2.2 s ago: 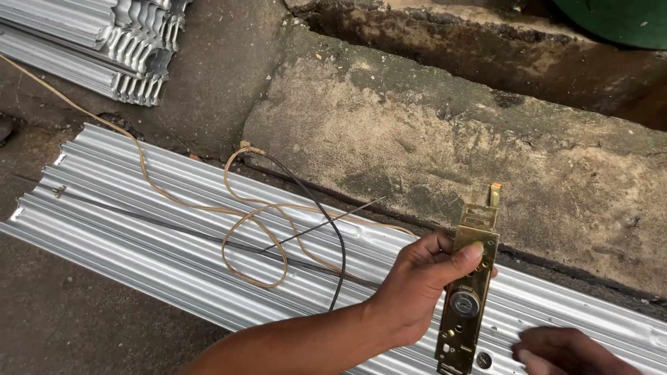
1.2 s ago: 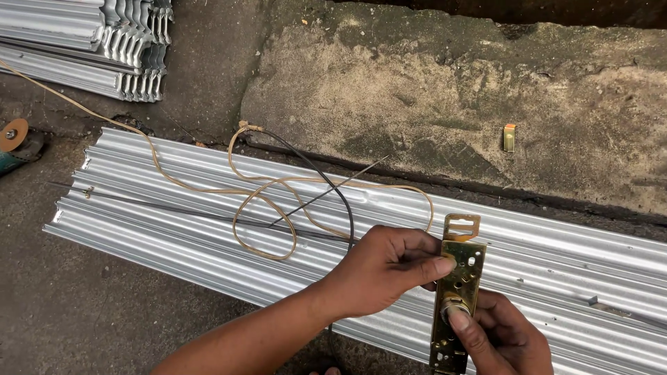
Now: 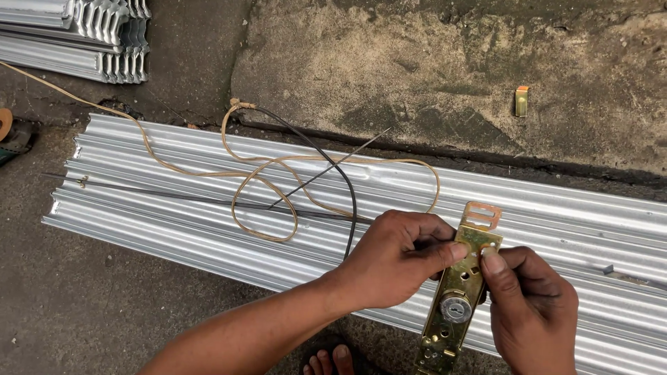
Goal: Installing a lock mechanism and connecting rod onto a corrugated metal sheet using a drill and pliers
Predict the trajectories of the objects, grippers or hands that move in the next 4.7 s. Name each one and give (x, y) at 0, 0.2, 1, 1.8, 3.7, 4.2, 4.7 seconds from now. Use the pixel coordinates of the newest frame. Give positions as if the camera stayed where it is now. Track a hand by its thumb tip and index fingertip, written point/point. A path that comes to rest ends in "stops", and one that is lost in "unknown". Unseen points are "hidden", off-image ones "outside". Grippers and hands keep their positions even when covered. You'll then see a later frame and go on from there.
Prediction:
brass shutter lock mechanism: (457, 300) (460, 295) (480, 249) (489, 249) (463, 311) (367, 262) (362, 278)
left hand: (466, 249)/(452, 263) (467, 242)/(458, 255) (454, 245)/(438, 237) (481, 280)/(475, 236) (448, 299)/(461, 294) (466, 324)/(454, 316) (440, 340)/(457, 327)
right hand: (489, 258)/(482, 272) (490, 251)/(487, 270) (473, 257)/(492, 248) (480, 290)/(502, 253) (485, 337)/(485, 298) unknown

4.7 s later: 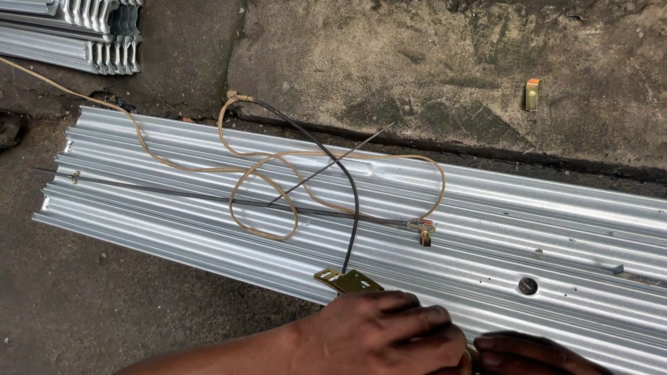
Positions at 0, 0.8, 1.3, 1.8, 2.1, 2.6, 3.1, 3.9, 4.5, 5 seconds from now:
brass shutter lock mechanism: (360, 285) (408, 285) (412, 289) (413, 292) (413, 292) (424, 270) (415, 272) (426, 269) (407, 282) (394, 291)
small screw: (540, 251) hidden hidden hidden (473, 260) (427, 271) (417, 273) (424, 264) hidden hidden
left hand: (443, 361)/(461, 346) (411, 259)/(408, 272) (417, 265)/(411, 276) (416, 270)/(405, 280) (414, 276)/(406, 284) (419, 278)/(408, 287) (415, 281)/(405, 280) (423, 278)/(412, 282) unknown
right hand: outside/(486, 354) (526, 253)/(530, 247) (538, 252)/(538, 254) (510, 242)/(502, 237) (483, 266)/(477, 256) (438, 288)/(438, 270) (428, 279)/(432, 271) (434, 282)/(438, 267) (454, 250)/(441, 229) (447, 272)/(448, 273)

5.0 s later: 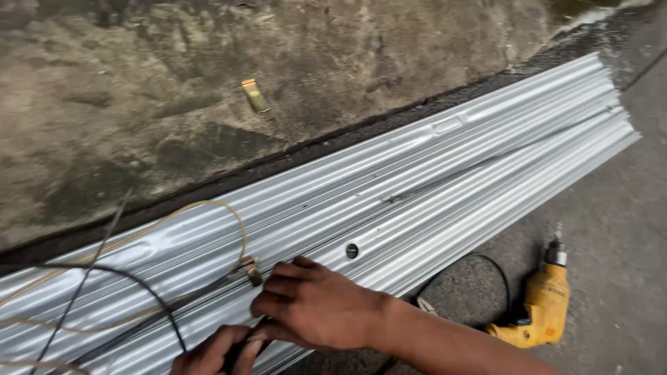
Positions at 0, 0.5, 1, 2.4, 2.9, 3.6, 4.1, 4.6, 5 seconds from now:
brass shutter lock mechanism: (238, 352) outside outside (277, 312) (302, 321) (295, 325) (289, 308) (289, 308) (287, 321)
thin metal screwdriver shaft: hidden hidden hidden hidden hidden (348, 325) (334, 308) (335, 301) (334, 314)
left hand: (279, 327)/(273, 330) outside outside (276, 322)/(272, 339) (302, 333)/(298, 345) (293, 342)/(288, 346) (284, 337)/(280, 329) (283, 341)/(281, 326) (276, 346)/(278, 348)
right hand: (260, 330)/(269, 317) outside (293, 242)/(296, 237) unknown

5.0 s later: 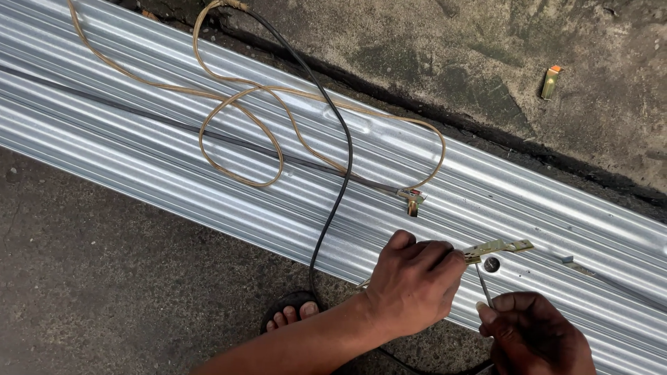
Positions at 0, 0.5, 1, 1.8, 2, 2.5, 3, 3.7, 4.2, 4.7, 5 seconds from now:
brass shutter lock mechanism: (477, 253) (475, 252) (477, 246) (482, 260) (486, 264) (474, 271) (470, 258) (481, 260) (481, 256) (484, 264) (487, 268)
thin metal screwdriver shaft: (485, 289) (483, 289) (480, 289) (494, 306) (496, 308) (485, 300) (474, 288) (476, 292) (486, 299) (475, 296) (475, 300)
left hand: (447, 266)/(454, 267) (457, 264)/(451, 268) (451, 270)/(466, 257) (459, 282)/(470, 279) (464, 285)/(475, 281) (467, 291)/(471, 280) (461, 283)/(469, 272) (466, 286)/(476, 277) (466, 283)/(474, 276) (468, 291)/(478, 282) (468, 290)/(476, 286)
right hand: (481, 311)/(491, 310) (485, 305)/(493, 309) (500, 291)/(498, 290) (493, 322)/(505, 316) (512, 331)/(511, 321) (495, 323)/(490, 300) (493, 306)/(479, 305) (493, 322)/(480, 307) (497, 321)/(492, 294) (493, 318)/(479, 312) (487, 318)/(475, 322)

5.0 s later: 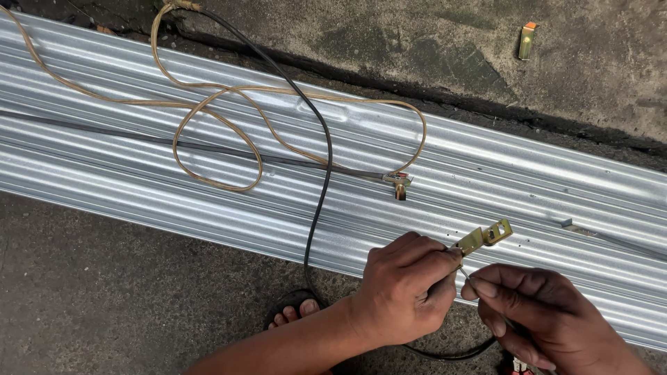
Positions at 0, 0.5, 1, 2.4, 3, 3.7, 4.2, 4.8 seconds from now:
brass shutter lock mechanism: (469, 244) (417, 272) (407, 247) (467, 267) (445, 205) (425, 250) (431, 258) (426, 262)
thin metal screwdriver shaft: (467, 277) (462, 272) (443, 301) hidden (437, 292) (452, 299) (482, 288) (446, 343)
left hand: (453, 269)/(459, 264) (432, 246)/(422, 231) (403, 210)/(411, 197) (464, 290)/(479, 245) (448, 224)/(458, 225) (412, 204)/(432, 195) (410, 211)/(440, 226) (408, 210)/(434, 213)
right hand: (481, 293)/(469, 299) (472, 290)/(465, 290) (452, 324)/(447, 313) (449, 297)/(445, 314) (465, 321)/(448, 309) (467, 306)/(478, 309) (446, 296)/(463, 323) (451, 333)/(438, 299)

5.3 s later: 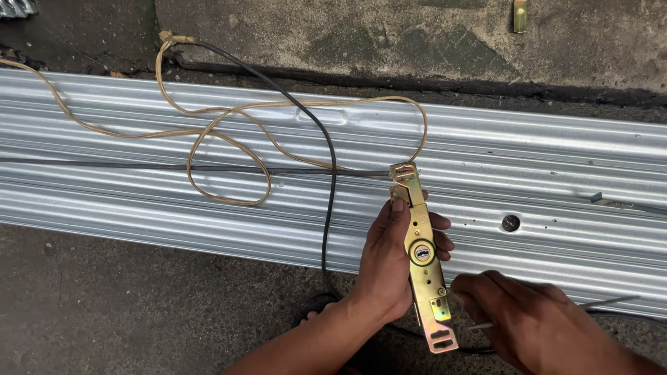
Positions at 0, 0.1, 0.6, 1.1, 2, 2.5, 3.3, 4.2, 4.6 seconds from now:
brass shutter lock mechanism: (421, 253) (421, 252) (427, 251) (424, 250) (419, 250) (410, 239) (408, 235) (430, 238) (441, 247)
thin metal screwdriver shaft: (478, 326) (483, 294) (486, 298) (483, 313) (493, 301) (473, 278) (455, 278) (457, 290) (464, 302)
left hand: (401, 201)/(427, 204) (398, 200)/(425, 201) (405, 203)/(429, 197) (402, 203)/(428, 196) (393, 195)/(432, 189) (382, 192)/(411, 179) (383, 193)/(412, 176) (423, 209)/(442, 192) (438, 214)/(455, 214)
right hand: (476, 319)/(453, 290) (460, 299)/(458, 283) (463, 302)/(452, 299) (466, 315)/(449, 286) (483, 316)/(490, 303) (493, 312)/(471, 275) (469, 290)/(488, 323) (458, 300)/(482, 325) (463, 312)/(486, 330)

